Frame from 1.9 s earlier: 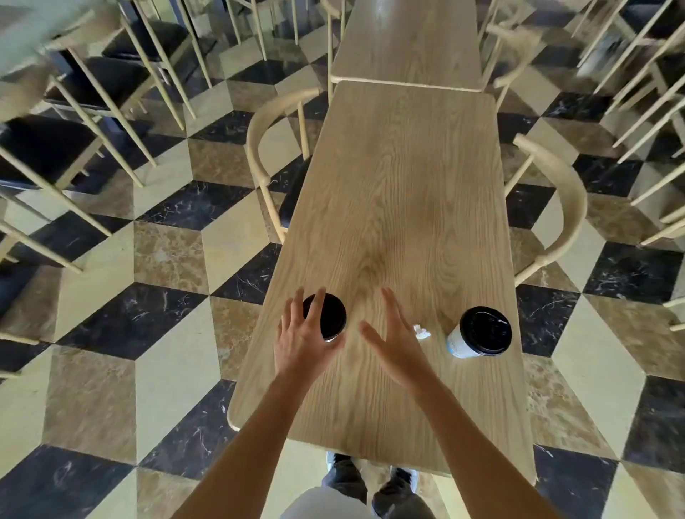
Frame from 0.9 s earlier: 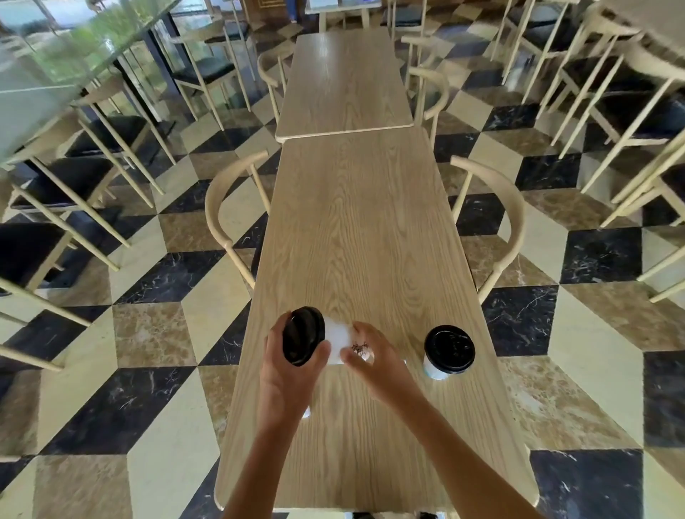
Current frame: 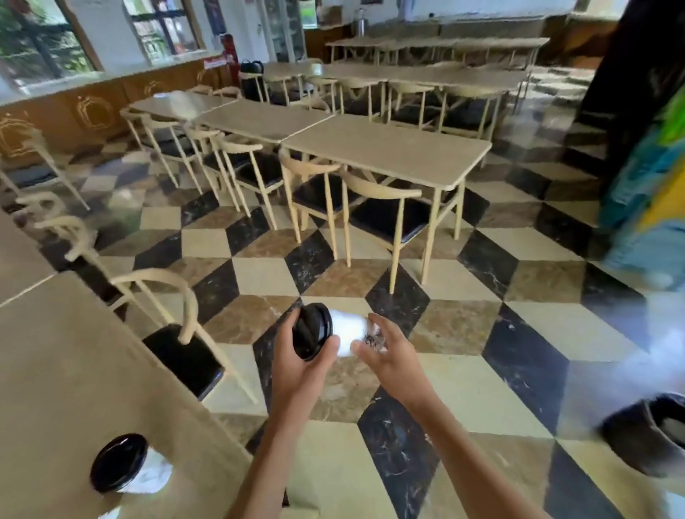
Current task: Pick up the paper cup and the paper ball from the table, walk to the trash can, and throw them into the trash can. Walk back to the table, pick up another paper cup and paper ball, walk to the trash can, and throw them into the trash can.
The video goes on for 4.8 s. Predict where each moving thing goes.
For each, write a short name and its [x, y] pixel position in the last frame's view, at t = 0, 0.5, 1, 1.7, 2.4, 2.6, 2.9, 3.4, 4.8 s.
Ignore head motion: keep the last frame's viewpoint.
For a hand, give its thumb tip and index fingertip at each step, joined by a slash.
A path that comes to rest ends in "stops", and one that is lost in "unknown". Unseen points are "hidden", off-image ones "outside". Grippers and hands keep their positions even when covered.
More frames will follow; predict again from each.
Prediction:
white paper cup with black lid: [337, 333] [636, 296] outside outside outside outside outside outside hidden
left hand: [336, 339]/[307, 308] [649, 295]/[616, 262] outside outside outside outside outside/[679, 402] outside/[671, 400] outside
right hand: [352, 340]/[367, 311] [644, 313]/[664, 304] outside outside outside outside outside outside outside

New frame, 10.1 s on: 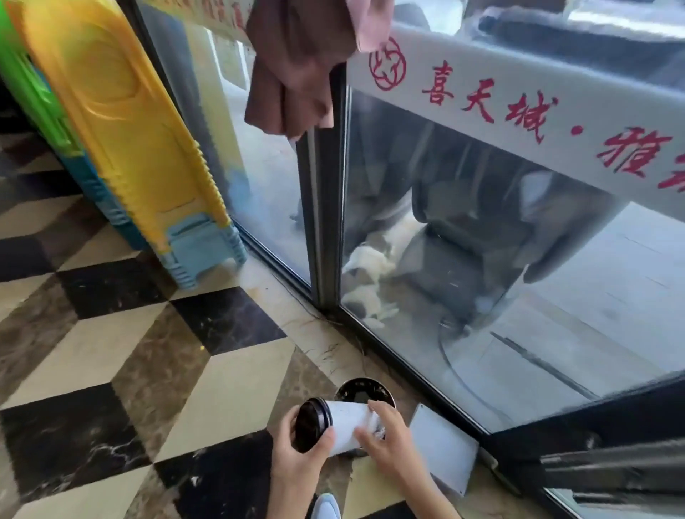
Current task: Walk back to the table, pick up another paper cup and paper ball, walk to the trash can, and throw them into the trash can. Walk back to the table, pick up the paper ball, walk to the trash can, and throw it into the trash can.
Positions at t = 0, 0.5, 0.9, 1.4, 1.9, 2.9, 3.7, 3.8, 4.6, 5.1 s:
white paper cup with black lid: [338, 427] [349, 432] [358, 426] stops
left hand: [334, 436]/[309, 409] [348, 422]/[333, 414] [360, 417]/[341, 409] [341, 390]/[322, 380] [262, 286]/[223, 259] unknown
right hand: [354, 428]/[366, 402] [361, 420]/[369, 411] [367, 418]/[371, 411] [361, 381]/[364, 373] [304, 267]/[309, 243] unknown

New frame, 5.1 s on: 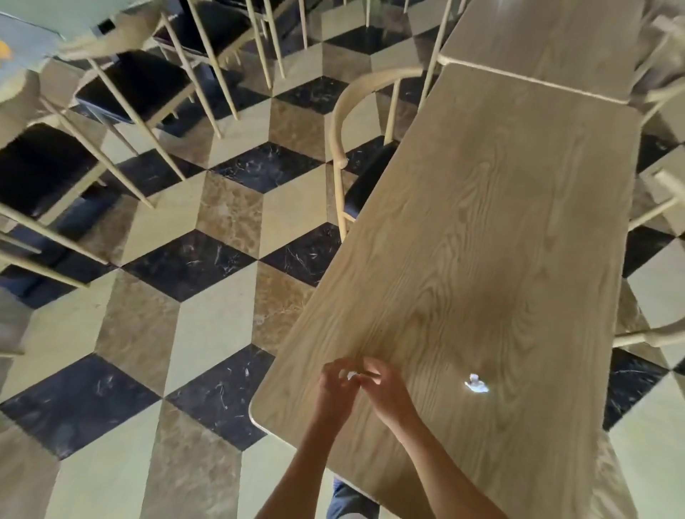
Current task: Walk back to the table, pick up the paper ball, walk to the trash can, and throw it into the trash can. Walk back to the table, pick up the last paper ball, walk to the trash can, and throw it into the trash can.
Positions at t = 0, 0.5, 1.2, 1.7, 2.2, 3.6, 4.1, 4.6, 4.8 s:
crumpled white paper ball: [351, 375] [403, 381] outside hidden hidden hidden hidden hidden hidden
left hand: [354, 386]/[347, 369] [405, 386]/[410, 381] outside unknown
right hand: [359, 377]/[358, 365] [408, 387]/[399, 381] outside unknown

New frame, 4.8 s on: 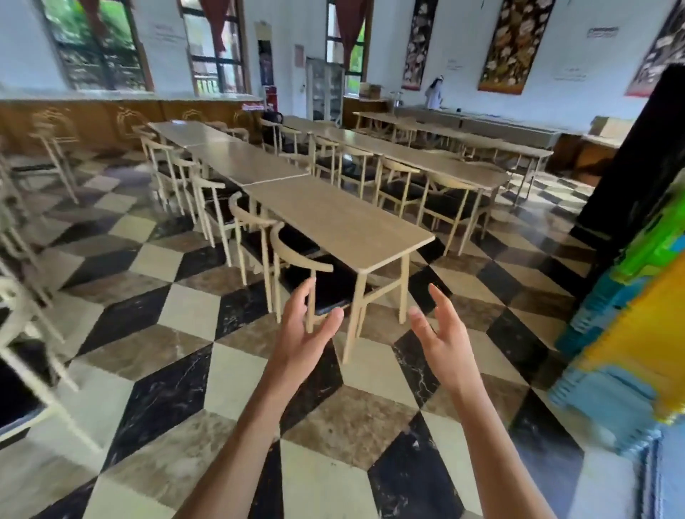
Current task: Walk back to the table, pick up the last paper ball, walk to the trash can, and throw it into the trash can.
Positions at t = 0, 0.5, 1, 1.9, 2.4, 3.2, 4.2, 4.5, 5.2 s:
crumpled white paper ball: hidden outside outside outside outside [28, 429] outside outside outside
left hand: [338, 309]/[316, 274] outside outside outside outside [15, 429]/[24, 424] outside outside outside
right hand: [410, 306]/[431, 281] outside outside outside outside [22, 435]/[11, 431] outside outside outside

